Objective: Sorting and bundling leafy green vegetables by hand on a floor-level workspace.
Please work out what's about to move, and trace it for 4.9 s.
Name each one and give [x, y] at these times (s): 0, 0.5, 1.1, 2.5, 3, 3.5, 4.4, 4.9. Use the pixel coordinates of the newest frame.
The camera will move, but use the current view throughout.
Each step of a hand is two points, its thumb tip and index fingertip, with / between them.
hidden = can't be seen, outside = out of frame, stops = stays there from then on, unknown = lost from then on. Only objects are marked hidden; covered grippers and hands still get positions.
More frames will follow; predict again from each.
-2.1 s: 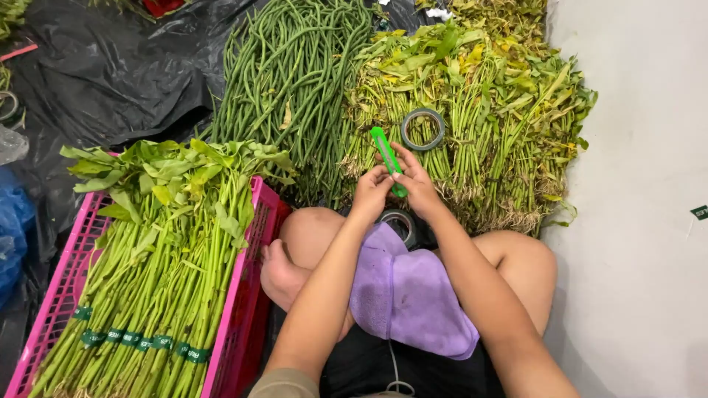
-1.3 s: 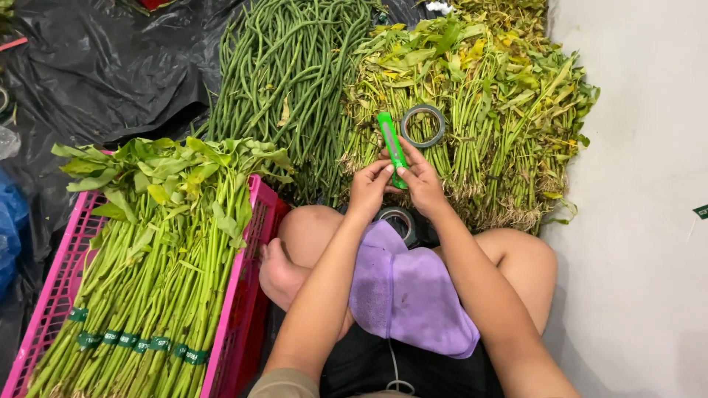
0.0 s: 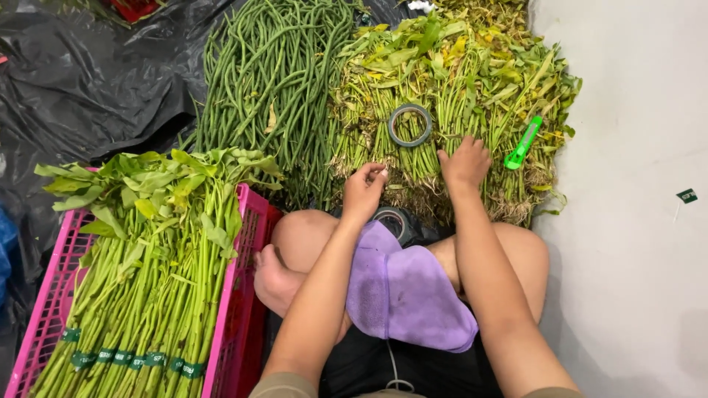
tied bunch of water spinach with yellowing leaves: [462, 108] [463, 72] [439, 83] [377, 84] [321, 84] [315, 78] [327, 71] [322, 67]
left hand: [384, 176]/[385, 170] [387, 189]/[381, 185] [387, 190]/[381, 186] [394, 151]/[394, 139] [353, 142]/[321, 143] [334, 138]/[326, 130] [344, 133]/[325, 126] [342, 132]/[338, 128]
right hand: [441, 152]/[468, 143] [453, 132]/[464, 126] [421, 137]/[449, 128] [381, 173]/[391, 143] [436, 145]/[446, 116] [440, 142]/[437, 123] [427, 74]/[422, 81] [429, 79]/[421, 53]

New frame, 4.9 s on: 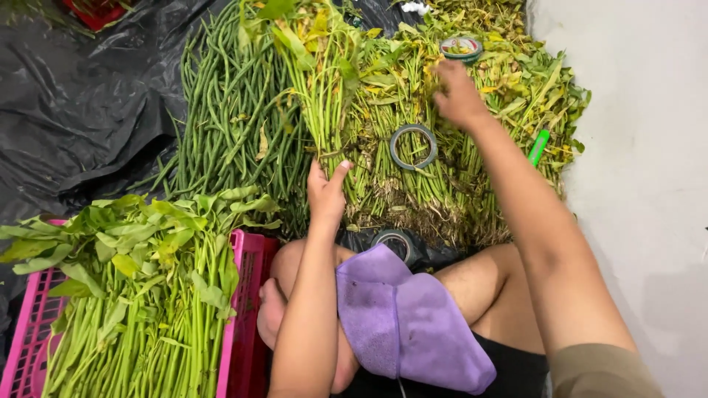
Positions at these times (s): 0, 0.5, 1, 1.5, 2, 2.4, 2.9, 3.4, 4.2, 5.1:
tied bunch of water spinach with yellowing leaves: [322, 94] [330, 92] [328, 91] [325, 92] [285, 93] [286, 96] [293, 94] stops
left hand: [346, 163]/[341, 157] [350, 162]/[322, 154] [350, 162]/[333, 153] [347, 162]/[342, 156] [329, 159]/[323, 153] [317, 162]/[310, 159] [329, 158]/[309, 158] [327, 160]/[319, 154] [329, 159]/[322, 153] [324, 166]/[316, 164]
right hand: [438, 95]/[428, 65] [459, 54]/[450, 52] [438, 63]/[438, 39] [478, 28]/[471, 21] [386, 83]/[375, 80] [371, 144]/[363, 120] [368, 140]/[365, 138] [372, 139]/[358, 129] [364, 142]/[361, 143] [490, 33]/[487, 17]

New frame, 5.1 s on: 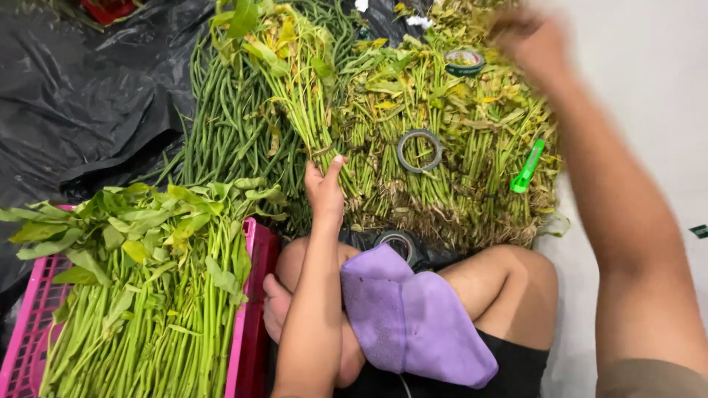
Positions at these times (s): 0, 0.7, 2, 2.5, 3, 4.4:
tied bunch of water spinach with yellowing leaves: [302, 94] [306, 91] [317, 95] [316, 94] [316, 93] [322, 95]
left hand: [328, 163]/[320, 161] [342, 157]/[311, 160] [346, 160]/[337, 155] [346, 158]/[313, 160] [341, 159]/[332, 153] [339, 165]/[325, 158]
right hand: [493, 39]/[490, 24] [469, 109]/[462, 84] [475, 62]/[469, 52] [477, 67]/[462, 61] [429, 112]/[425, 103] [429, 125]/[431, 123]

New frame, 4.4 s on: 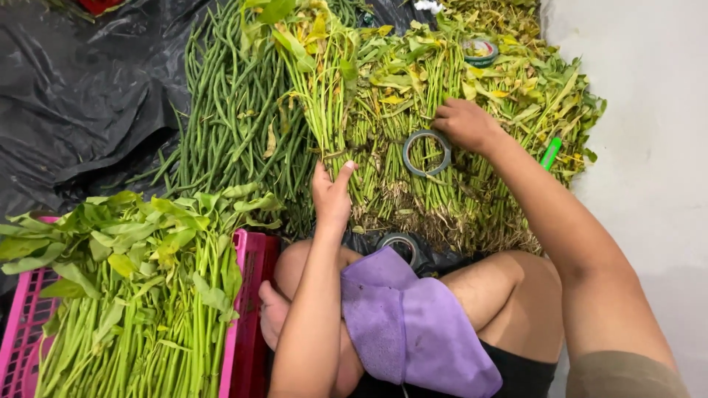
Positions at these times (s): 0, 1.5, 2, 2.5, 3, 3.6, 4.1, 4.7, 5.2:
left hand: [340, 168]/[327, 159] [340, 169]/[331, 161] [340, 167]/[330, 157] [343, 166]/[333, 158] [354, 165]/[336, 158] [357, 165]/[322, 160] [344, 170]/[334, 161] stops
right hand: [436, 125]/[438, 123] [446, 135]/[442, 135] [480, 121]/[478, 124] [451, 185]/[443, 188] outside [464, 182]/[446, 181] [563, 51]/[572, 19] [457, 153]/[466, 128] [491, 134]/[495, 129]

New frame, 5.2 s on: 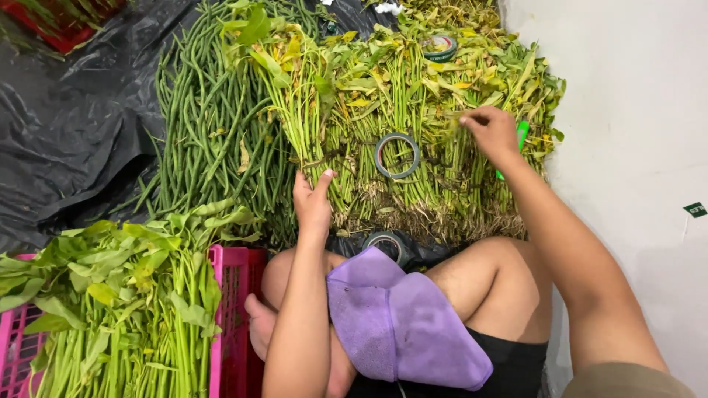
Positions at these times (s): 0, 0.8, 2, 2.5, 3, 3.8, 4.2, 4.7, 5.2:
left hand: [319, 175]/[304, 167] [329, 171]/[297, 169] [326, 173]/[317, 164] [329, 169]/[315, 162] [323, 177]/[315, 168] [332, 166]/[304, 168] [333, 167]/[307, 163] [334, 165]/[305, 166] [334, 172]/[316, 165]
right hand: [462, 124]/[466, 119] [479, 81]/[477, 80] [490, 99]/[486, 75] [484, 103]/[475, 101] [435, 95]/[428, 85] [458, 97]/[444, 88] [473, 84]/[469, 76] [492, 93]/[485, 83] [472, 104]/[457, 104]

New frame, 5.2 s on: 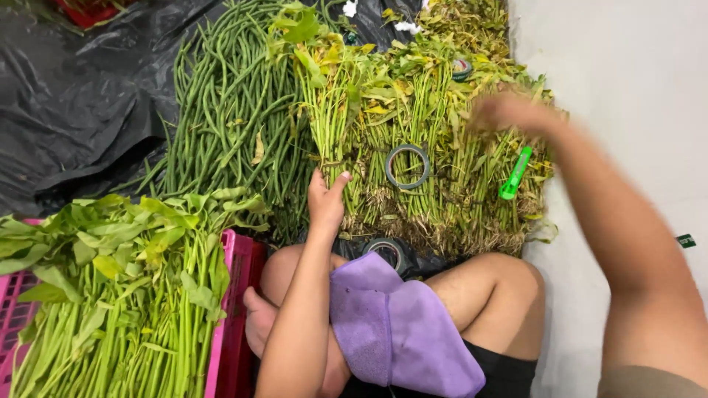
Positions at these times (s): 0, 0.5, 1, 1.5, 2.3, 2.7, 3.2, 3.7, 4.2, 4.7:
tied bunch of water spinach with yellowing leaves: [329, 107] [324, 107] [322, 106] [318, 105] [318, 107] [314, 108] [300, 105] [301, 106] [304, 107] [308, 107]
wilted yellow leaf: hidden hidden hidden hidden [477, 54] [508, 34] [420, 186] hidden hidden hidden
left hand: [344, 178]/[324, 169] [346, 174]/[316, 168] [341, 173]/[314, 166] [342, 170]/[316, 164] [344, 171]/[314, 167] [340, 172]/[311, 168] [322, 174]/[312, 166] [332, 168]/[304, 168] [333, 170]/[318, 165] [336, 173]/[306, 170]
right hand: [483, 128]/[467, 126] [474, 56]/[467, 45] [405, 75]/[411, 92] [386, 111]/[388, 108] [475, 60]/[473, 59] [508, 31]/[505, 26] [426, 179]/[420, 178] [513, 21]/[508, 6] [459, 74]/[453, 74] [461, 70]/[449, 75]

